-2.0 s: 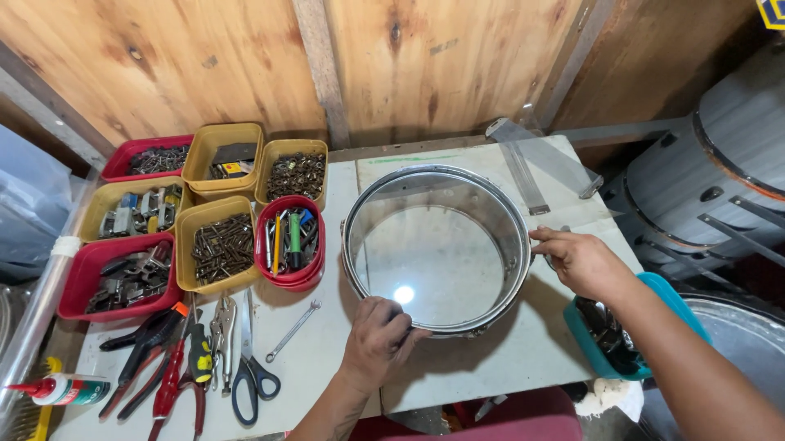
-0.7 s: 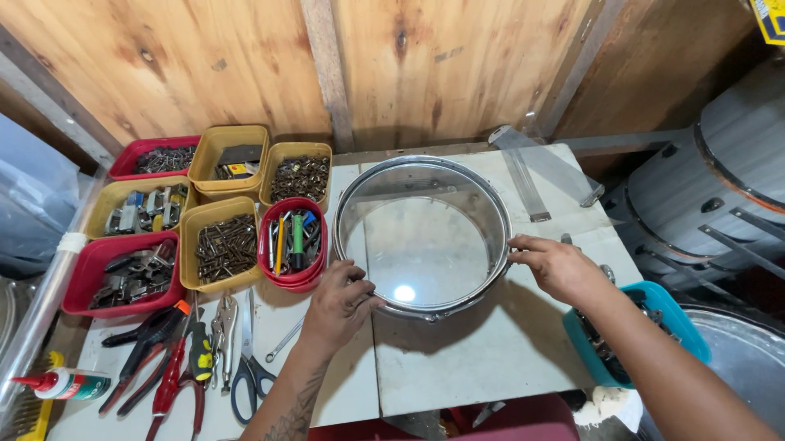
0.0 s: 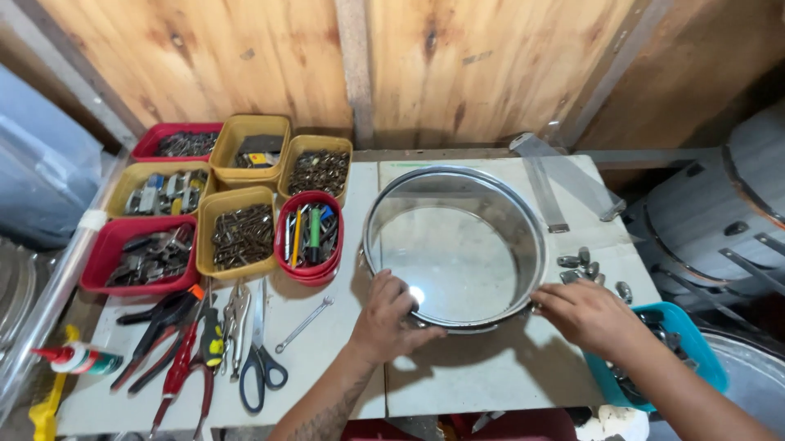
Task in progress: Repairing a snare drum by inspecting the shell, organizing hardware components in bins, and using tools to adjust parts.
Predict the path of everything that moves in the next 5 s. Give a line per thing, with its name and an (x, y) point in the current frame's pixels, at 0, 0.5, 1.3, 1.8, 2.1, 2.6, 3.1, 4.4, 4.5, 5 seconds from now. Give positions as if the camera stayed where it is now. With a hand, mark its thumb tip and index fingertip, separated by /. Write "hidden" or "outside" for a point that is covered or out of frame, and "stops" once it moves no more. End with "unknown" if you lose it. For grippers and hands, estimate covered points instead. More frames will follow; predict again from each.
chrome snare drum with clear head: (454, 249) (456, 252) (458, 249) (457, 248) (458, 248) (474, 249) (473, 249) (479, 250) (477, 249) (430, 231)
small metal drum key: hidden hidden hidden hidden (529, 309) hidden hidden hidden hidden (573, 274)
left hand: (444, 335)/(408, 315) (452, 342)/(432, 269) (453, 335)/(426, 313) (452, 326)/(419, 326) (464, 325)/(432, 325) (498, 329)/(478, 333) (496, 328)/(476, 335) (510, 345)/(504, 325) (508, 340)/(493, 327) (393, 261)/(369, 277)
right hand: (538, 313)/(529, 293) (529, 324)/(539, 300) (527, 322)/(542, 306) (519, 318)/(534, 311) (526, 301)/(547, 308) (562, 266)/(580, 292) (565, 265)/(576, 283) (584, 269)/(582, 284) (595, 257)/(591, 265) (579, 283)/(579, 273)

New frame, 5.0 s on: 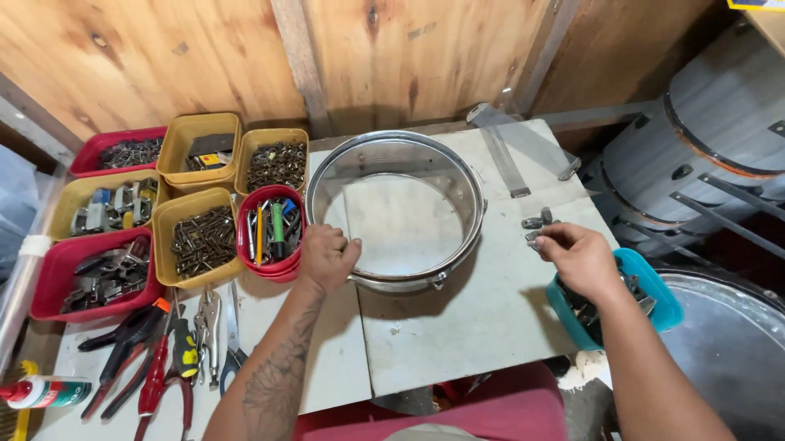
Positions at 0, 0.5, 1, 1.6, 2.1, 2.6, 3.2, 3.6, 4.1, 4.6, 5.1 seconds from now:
chrome snare drum with clear head: (394, 209) (418, 235) (420, 235) (420, 237) (420, 234) (422, 235) (424, 237) (434, 246) stops
small metal drum key: (536, 234) (517, 251) (512, 255) (519, 257) (517, 260) hidden hidden hidden hidden hidden hidden
left hand: (360, 244)/(339, 263) (371, 246)/(347, 265) (375, 248)/(353, 265) (377, 253)/(357, 269) (379, 254)/(357, 271) (379, 252)/(359, 272) (385, 258)/(366, 280) (414, 285)/(393, 311) (425, 298)/(399, 320) (426, 301)/(398, 321) (408, 310)/(344, 286)
right hand: (542, 241)/(541, 232) (529, 249)/(521, 240) (529, 254)/(513, 261) (517, 264)/(524, 243) (514, 271)/(528, 249) (513, 270)/(523, 250) (514, 255)/(539, 247) (526, 226)/(549, 229) (526, 213)/(547, 228) (532, 210)/(545, 228) (544, 208)/(545, 212)

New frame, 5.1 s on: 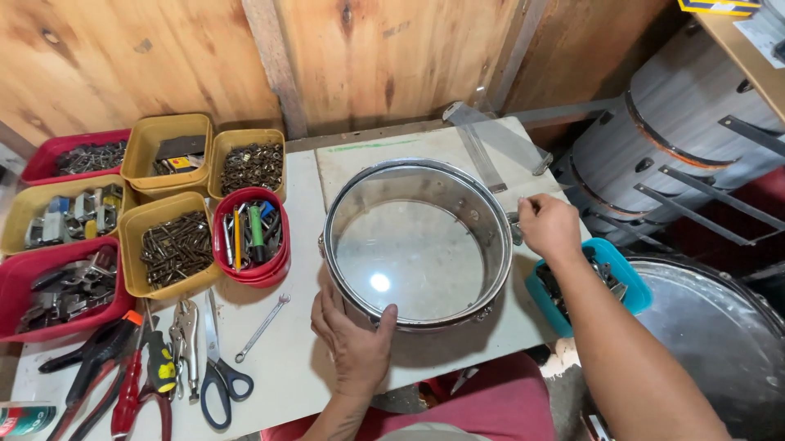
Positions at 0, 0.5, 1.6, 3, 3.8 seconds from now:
chrome snare drum with clear head: (417, 243) (406, 230) (406, 221) (398, 219) (394, 223)
small metal drum key: hidden (526, 207) (501, 209) hidden hidden
left hand: (393, 309)/(327, 288) (341, 270)/(314, 234) (330, 200)/(339, 167) (446, 291)/(423, 290) (458, 288)/(440, 288)
right hand: (521, 202)/(522, 206) (533, 212)/(531, 203) (507, 207)/(498, 201) (482, 245)/(505, 252) (482, 218)/(500, 238)

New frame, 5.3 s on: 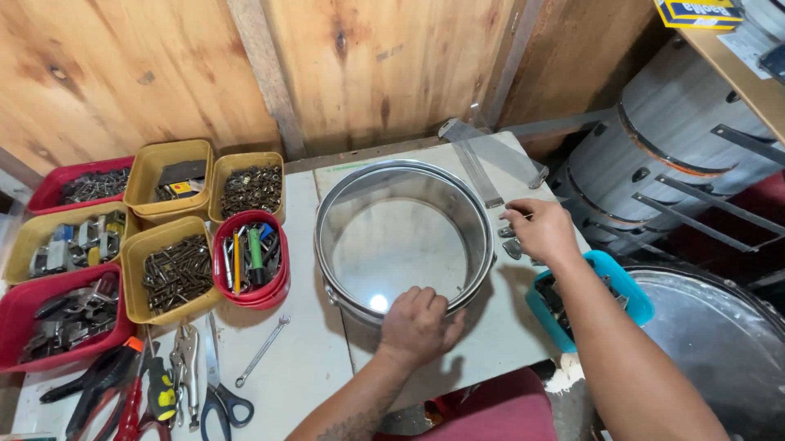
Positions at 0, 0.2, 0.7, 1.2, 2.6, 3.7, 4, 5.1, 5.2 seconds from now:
small metal drum key: (505, 216) (514, 227) (508, 248) (492, 259) hidden hidden hidden hidden hidden
left hand: (463, 310)/(441, 315) (424, 298)/(398, 310) (366, 266)/(342, 280) (353, 261)/(331, 272) (418, 326)/(382, 319) (422, 317)/(381, 321) (423, 318)/(381, 324) (461, 324)/(429, 318) (466, 327)/(432, 318)
right hand: (507, 211)/(508, 208) (527, 225)/(525, 216) (518, 245)/(508, 239) (505, 256)/(494, 258) (493, 272)/(509, 253) (489, 271)/(505, 258) (485, 266)/(502, 256) (477, 214)/(496, 223) (476, 211)/(493, 221)

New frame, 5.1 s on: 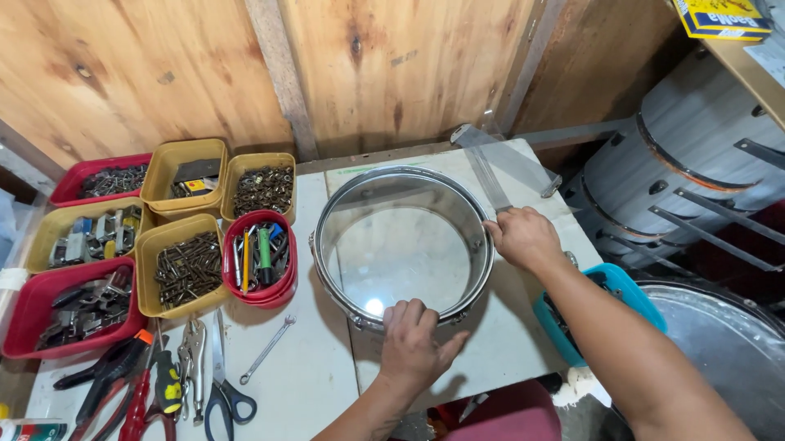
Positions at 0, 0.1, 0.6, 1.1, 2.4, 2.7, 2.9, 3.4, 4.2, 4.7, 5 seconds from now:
chrome snare drum with clear head: (402, 249) (403, 250) (405, 251) (403, 250) (421, 235) (410, 228) (401, 229) (406, 245) stops
small metal drum key: hidden hidden hidden hidden hidden hidden (544, 241) (507, 241) (497, 241) (497, 241) (500, 263)
left hand: (466, 335)/(433, 327) (471, 338)/(437, 327) (486, 350)/(448, 323) (491, 356)/(450, 317) (442, 307)/(416, 310) (402, 283)/(378, 296) (374, 253)/(348, 273) (371, 260)/(343, 274) (370, 264)/(341, 271) (360, 248)/(337, 250) (363, 243)/(353, 242)
right hand: (486, 223)/(505, 232) (486, 219)/(503, 230) (488, 212)/(500, 225) (490, 207)/(502, 225) (520, 227)/(524, 231) (555, 234)/(554, 235) (549, 244)/(547, 240) (520, 240)/(514, 234) (503, 234)/(494, 236) (510, 240)/(500, 248) (504, 268)/(497, 259)

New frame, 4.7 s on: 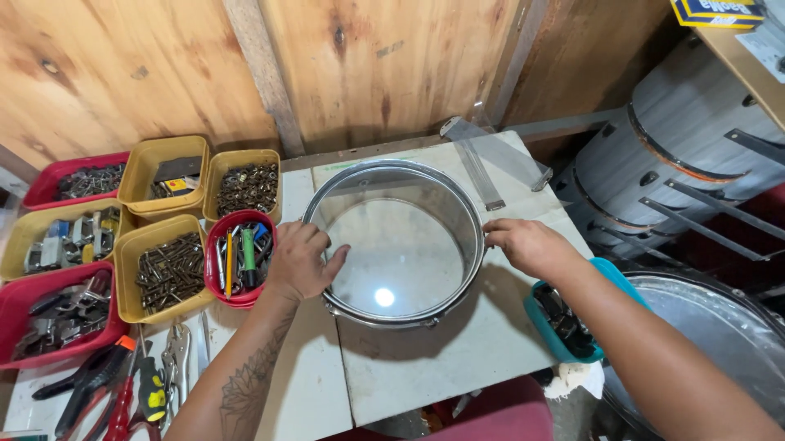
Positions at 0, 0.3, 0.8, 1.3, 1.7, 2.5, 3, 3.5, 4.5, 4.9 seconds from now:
chrome snare drum with clear head: (392, 243) (396, 248) (394, 245) (402, 244) (403, 243) (406, 244) (408, 244) (407, 241) (405, 256) (407, 252)
small metal drum key: (487, 240) (490, 263) hidden hidden hidden (508, 237) (501, 240) (503, 236) (504, 260) (504, 270)
left hand: (346, 250)/(323, 253) (349, 245)/(339, 244) (425, 328)/(392, 329) (429, 320)/(395, 332) (426, 323)/(388, 333) (379, 265)/(349, 284) (380, 266)/(352, 284) (378, 268)/(350, 285) (358, 265)/(330, 284) (363, 264)/(333, 280)
right hand: (500, 239)/(490, 246) (494, 268)/(488, 258) (490, 278)/(500, 263) (489, 283)/(502, 270) (487, 288)/(501, 277) (522, 234)/(511, 230) (512, 236)/(503, 239) (506, 242)/(504, 225) (496, 288)/(511, 271) (504, 281)/(505, 264)

